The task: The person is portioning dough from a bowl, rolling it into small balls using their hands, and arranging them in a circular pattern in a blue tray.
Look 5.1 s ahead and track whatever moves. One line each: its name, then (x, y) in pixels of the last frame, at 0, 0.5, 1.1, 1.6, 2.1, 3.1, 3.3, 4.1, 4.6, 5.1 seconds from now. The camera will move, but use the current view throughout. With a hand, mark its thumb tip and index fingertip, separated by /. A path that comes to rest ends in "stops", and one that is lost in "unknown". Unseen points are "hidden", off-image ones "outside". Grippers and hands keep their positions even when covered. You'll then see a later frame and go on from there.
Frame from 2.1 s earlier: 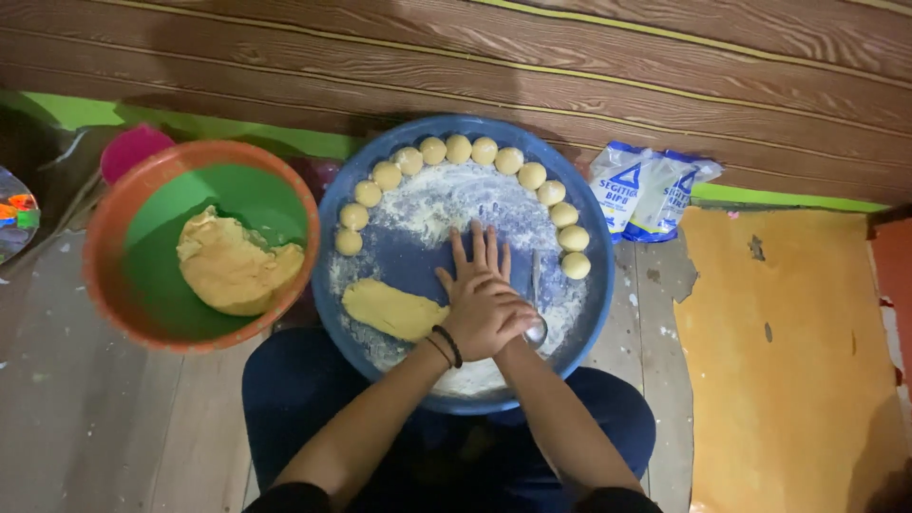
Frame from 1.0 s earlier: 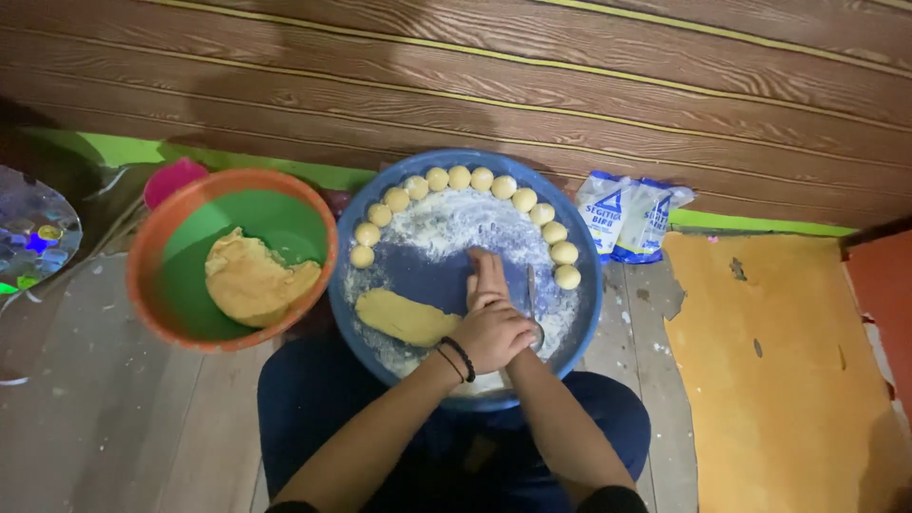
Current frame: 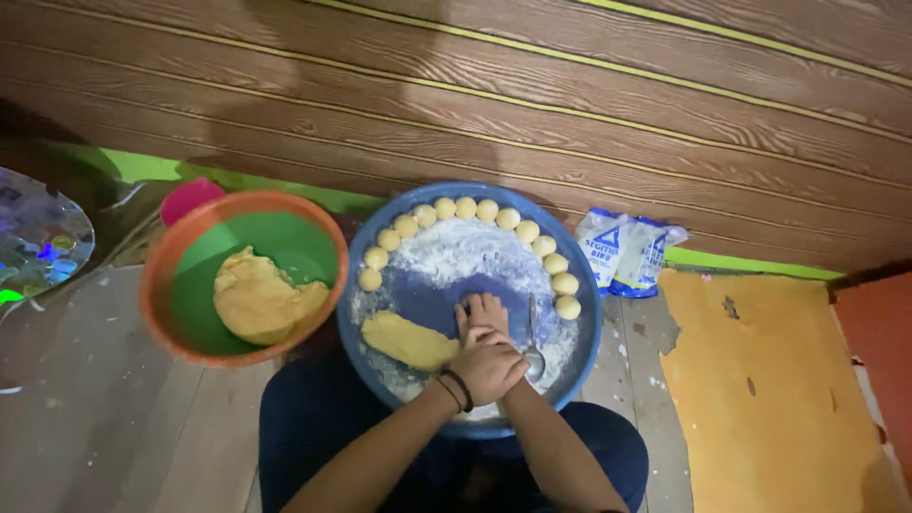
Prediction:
left hand: (531, 364)/(514, 375) (524, 352)/(520, 352) (498, 323)/(485, 319) (479, 332)/(480, 313) (468, 347)/(472, 325) (468, 353)/(471, 323) (470, 352)/(469, 322) (471, 354)/(477, 330) (472, 355)/(475, 336) (473, 363)/(474, 327)
right hand: (452, 309)/(466, 309) (452, 298)/(473, 279) (508, 275)/(475, 292) (480, 316)/(485, 304) (475, 335)/(469, 305) (479, 283)/(475, 297) (473, 277)/(468, 294) (485, 300)/(486, 292) (482, 315)/(479, 300) (491, 322)/(490, 318)

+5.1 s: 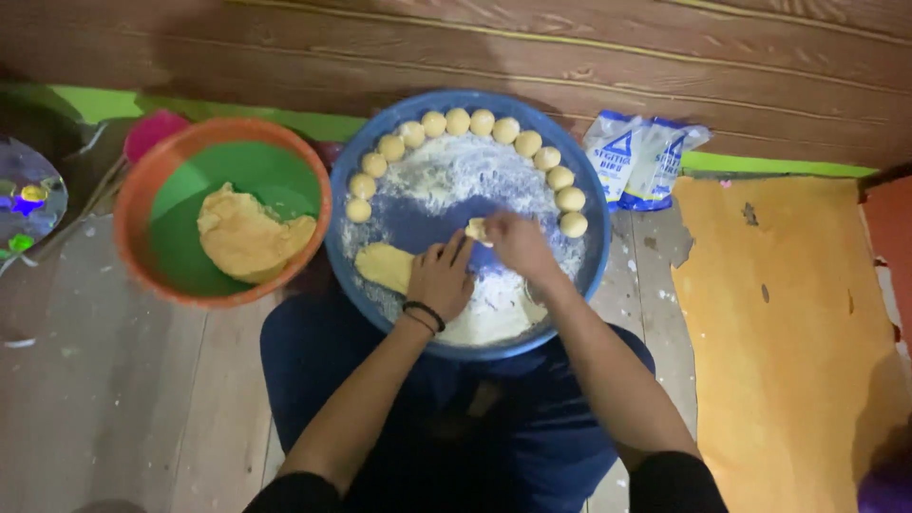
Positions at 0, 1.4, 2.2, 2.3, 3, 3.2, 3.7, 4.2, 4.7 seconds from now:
small yellow dough piece: (480, 231) (485, 219) hidden hidden hidden hidden hidden (484, 271) hidden
left hand: (471, 277)/(471, 239) (475, 273)/(474, 229) (458, 251)/(463, 225) (457, 248)/(462, 223) (461, 235)/(480, 233) (432, 225)/(457, 241) (503, 271)/(517, 219) (458, 258)/(486, 263) (498, 258)/(520, 235)
right hand: (489, 232)/(487, 229) (485, 229)/(496, 211) (448, 201)/(467, 169) (450, 197)/(469, 165) (480, 209)/(467, 223) (430, 284)/(441, 224) (509, 270)/(503, 237) (470, 277)/(471, 250) (489, 260)/(500, 198)

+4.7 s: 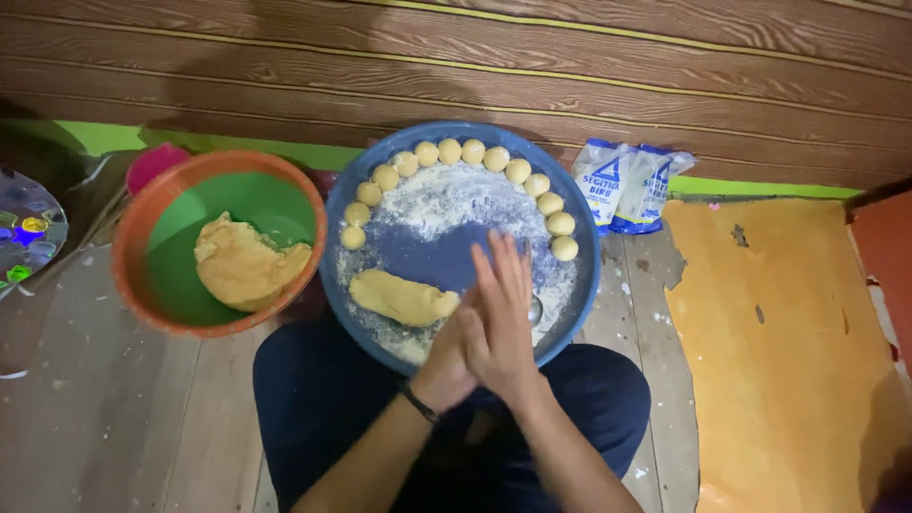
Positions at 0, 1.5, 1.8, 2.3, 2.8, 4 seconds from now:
left hand: (477, 297)/(500, 275) (461, 325)/(477, 311) (471, 322)/(477, 286) (503, 336)/(530, 334) (485, 343)/(492, 313) (453, 314)/(481, 291)
right hand: (465, 301)/(474, 242) (464, 332)/(464, 273) (445, 355)/(448, 288) (480, 326)/(485, 264) (474, 330)/(483, 266) (475, 308)/(489, 252)

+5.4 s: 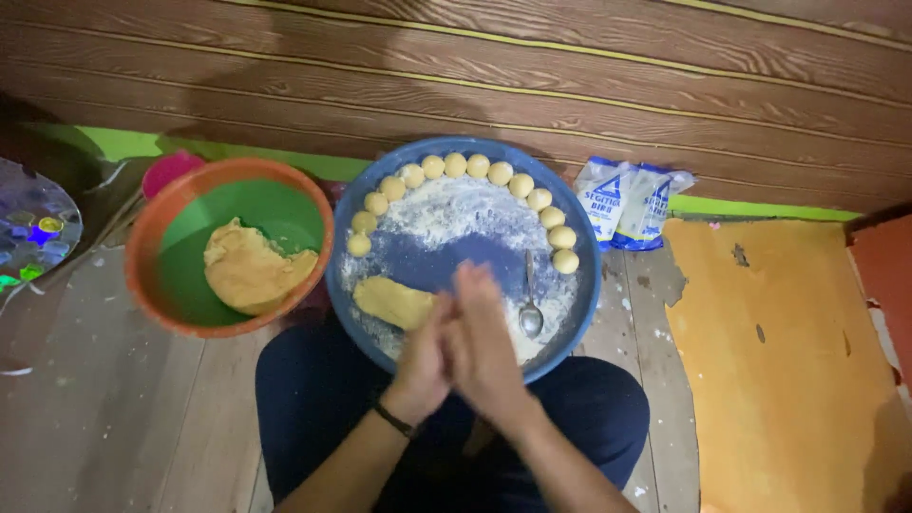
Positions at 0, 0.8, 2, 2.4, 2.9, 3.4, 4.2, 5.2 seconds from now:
small yellow dough piece: hidden (466, 311) (461, 332) (473, 320) (463, 322) hidden hidden hidden
left hand: (432, 274)/(475, 315) (450, 278)/(481, 278) (423, 274)/(493, 263) (473, 306)/(480, 267) (457, 283)/(480, 276) (473, 335)/(495, 306) (444, 287)/(496, 275) (452, 325)/(480, 307)
right hand: (452, 323)/(458, 271) (499, 292)/(498, 247) (438, 349)/(457, 292) (459, 330)/(476, 289) (454, 339)/(462, 295) (475, 321)/(472, 272) (437, 350)/(440, 297) (434, 373)/(429, 304)

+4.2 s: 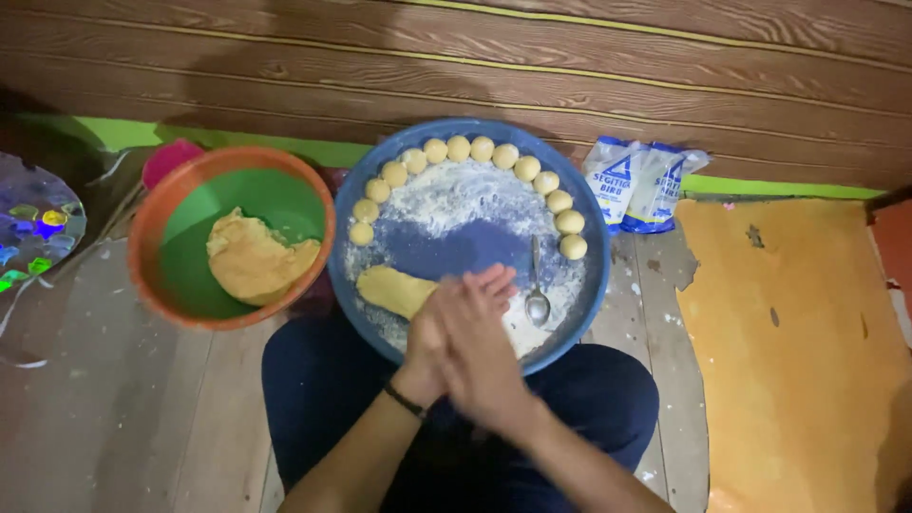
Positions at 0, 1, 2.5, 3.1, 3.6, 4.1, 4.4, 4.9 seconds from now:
left hand: (444, 280)/(497, 268) (453, 318)/(482, 300) (462, 316)/(494, 287) (483, 326)/(491, 322) (411, 271)/(456, 252) (419, 281)/(462, 267) (431, 329)/(465, 327) (430, 308)/(450, 313)
right hand: (437, 346)/(439, 291) (432, 370)/(427, 299) (476, 309)/(477, 274) (546, 262)/(516, 279) (394, 375)/(393, 314) (443, 329)/(442, 271) (438, 331)/(448, 272) (431, 330)/(425, 296)

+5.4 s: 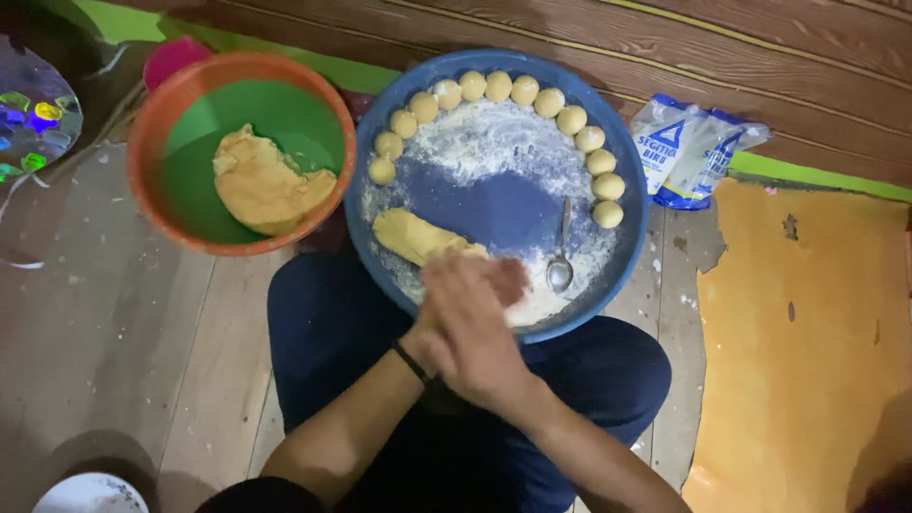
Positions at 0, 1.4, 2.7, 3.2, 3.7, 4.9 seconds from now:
small yellow dough piece: hidden hidden hidden (487, 280) (534, 299) hidden
left hand: (452, 251)/(510, 260) (471, 275)/(541, 293) (480, 297)/(508, 299) (480, 253)/(507, 229) (490, 297)/(521, 282) (491, 305)/(513, 318)
right hand: (415, 326)/(423, 267) (457, 302)/(473, 238) (486, 286)/(500, 228) (547, 303)/(544, 259) (543, 302)/(551, 245) (498, 292)/(515, 233)

